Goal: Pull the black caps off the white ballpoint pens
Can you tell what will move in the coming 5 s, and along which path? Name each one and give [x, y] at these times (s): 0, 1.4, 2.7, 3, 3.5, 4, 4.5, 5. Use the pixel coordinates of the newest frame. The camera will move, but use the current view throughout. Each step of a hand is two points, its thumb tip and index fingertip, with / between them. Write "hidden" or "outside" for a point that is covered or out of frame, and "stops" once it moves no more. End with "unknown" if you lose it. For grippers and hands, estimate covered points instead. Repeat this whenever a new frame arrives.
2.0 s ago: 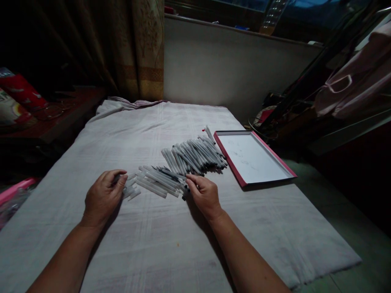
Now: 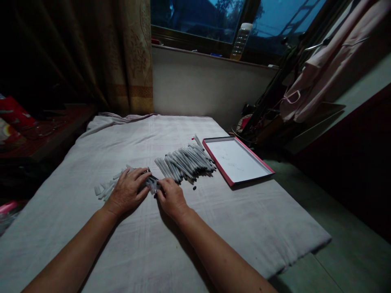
white ballpoint pen: hidden [186, 173] [170, 198] stops
left hand: [148, 186]/[151, 175] [160, 199]/[164, 189] [161, 202]/[162, 194] [161, 202]/[162, 194] [163, 202]/[162, 198] [165, 206]/[164, 201] [164, 204]/[162, 202] [162, 201]/[160, 204]
right hand: [160, 191]/[154, 185] [199, 176]/[195, 186] [181, 195]/[182, 205] [181, 194]/[181, 202] [183, 187]/[185, 200] [184, 190]/[179, 190] [183, 188]/[187, 191] [183, 191]/[184, 188]

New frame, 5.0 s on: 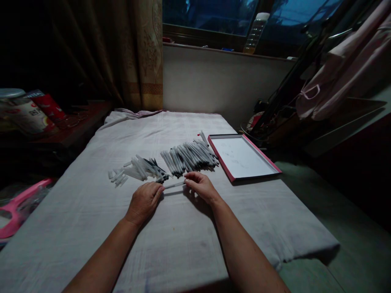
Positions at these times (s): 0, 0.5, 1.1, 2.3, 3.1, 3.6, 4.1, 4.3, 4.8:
white ballpoint pen: [173, 186] [174, 185] [172, 186] [173, 185] [165, 186] [159, 180] [163, 183] [163, 182] [151, 177]
black pen cap: hidden hidden hidden [183, 181] [183, 179] [174, 181] [174, 180] [174, 180] hidden
thin black ink refill: hidden hidden hidden hidden hidden hidden hidden [174, 175] [168, 162]
left hand: [163, 188]/[162, 191] [163, 188]/[162, 190] [164, 190]/[161, 190] [163, 190]/[161, 191] [155, 188]/[151, 198] [150, 183]/[146, 193] [154, 186]/[151, 193] [153, 185]/[149, 191] [148, 181]/[146, 182]
right hand: [183, 181]/[185, 179] [182, 176]/[186, 186] [181, 179]/[185, 189] [182, 180]/[184, 184] [183, 180]/[183, 179] [175, 181]/[172, 179] [174, 178]/[172, 179] [179, 173]/[179, 175] [179, 166]/[180, 168]

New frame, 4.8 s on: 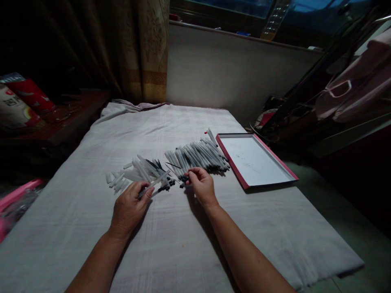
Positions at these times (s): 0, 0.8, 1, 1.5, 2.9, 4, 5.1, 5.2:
white ballpoint pen: [155, 182] [170, 194] [173, 190] [181, 181] [170, 171] hidden hidden hidden
white ballpoint pen: hidden hidden hidden hidden hidden [171, 168] [167, 189] [168, 188]
thin black ink refill: [177, 167] [168, 167] [168, 167] [168, 167] hidden hidden hidden hidden
left hand: [152, 188]/[149, 188] [166, 199]/[165, 195] [164, 199]/[160, 197] [143, 183]/[137, 206] [148, 185]/[151, 178] [148, 185]/[151, 179] [155, 188]/[154, 176] [157, 190]/[156, 182]
right hand: [188, 171]/[188, 172] [181, 181]/[185, 196] [188, 176]/[190, 191] [199, 173]/[198, 179] [181, 182]/[181, 180] [180, 179]/[179, 179] [184, 189]/[184, 192] [185, 188]/[187, 192]

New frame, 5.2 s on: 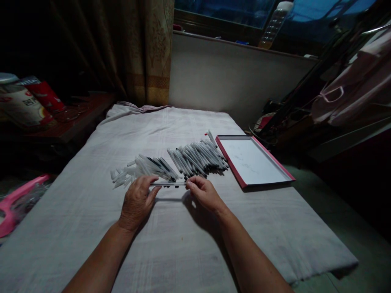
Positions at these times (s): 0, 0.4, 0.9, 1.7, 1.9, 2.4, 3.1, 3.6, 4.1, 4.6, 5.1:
white ballpoint pen: [169, 184] [176, 186] [176, 183] [178, 187] [179, 187] [179, 187] [178, 189] [178, 189] [178, 189] [177, 189] [175, 188]
left hand: [159, 186]/[158, 178] [164, 190]/[160, 190] [165, 191]/[161, 191] [167, 194]/[162, 199] [167, 194]/[163, 200] [167, 194]/[163, 200] [167, 194]/[162, 200] [166, 195]/[162, 201] [167, 195]/[161, 201] [163, 192]/[164, 195] [161, 191]/[158, 196]
right hand: [185, 184]/[187, 188] [191, 181]/[193, 187] [193, 177]/[191, 183] [193, 179]/[194, 177] [193, 179]/[195, 177] [194, 177]/[194, 183] [192, 182]/[192, 186] [191, 181]/[193, 186] [191, 179]/[193, 187] [191, 184]/[191, 183] [192, 183]/[190, 182]

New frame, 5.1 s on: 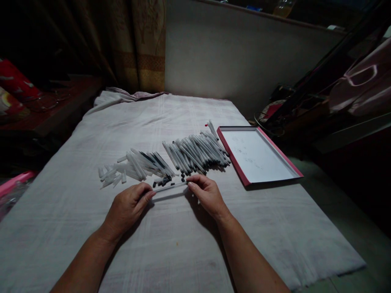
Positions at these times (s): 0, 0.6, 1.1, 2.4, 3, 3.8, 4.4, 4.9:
white ballpoint pen: [169, 188] [162, 184] [165, 188] [146, 169] [167, 190] [161, 194] [164, 190] [161, 189]
left hand: [154, 192]/[151, 196] [145, 185]/[141, 195] [148, 187]/[144, 196] [130, 178]/[133, 176] [156, 194]/[159, 187] [146, 191]/[136, 211] [148, 188]/[145, 198] [145, 183]/[133, 197]
right hand: [189, 183]/[187, 181] [183, 185]/[179, 182] [185, 182]/[182, 183] [181, 175]/[178, 175] [181, 178]/[184, 196] [176, 188]/[181, 200] [178, 186]/[183, 202] [180, 190]/[183, 196]

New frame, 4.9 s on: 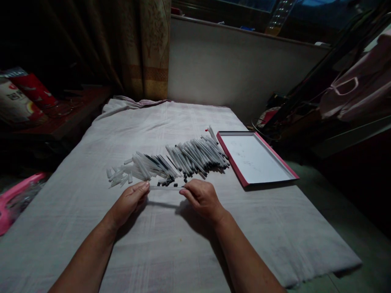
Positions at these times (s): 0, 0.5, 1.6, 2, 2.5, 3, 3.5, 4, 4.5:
white ballpoint pen: [166, 188] [175, 175] hidden hidden hidden hidden hidden hidden hidden
white ballpoint pen: hidden hidden hidden [200, 163] [171, 184] [173, 185] [173, 186] [173, 187] [168, 181]
left hand: [150, 182]/[139, 195] [124, 173]/[124, 172] [125, 174]/[126, 167] [133, 175]/[134, 169] [158, 188]/[157, 179] [160, 191]/[157, 192] [159, 191]/[157, 193] [160, 191]/[157, 192] [152, 187]/[149, 194]
right hand: [183, 188]/[185, 195] [188, 179]/[186, 182] [207, 174]/[210, 171] [210, 170]/[207, 171] [189, 179]/[188, 190] [189, 182]/[186, 183] [189, 183]/[190, 183] stops

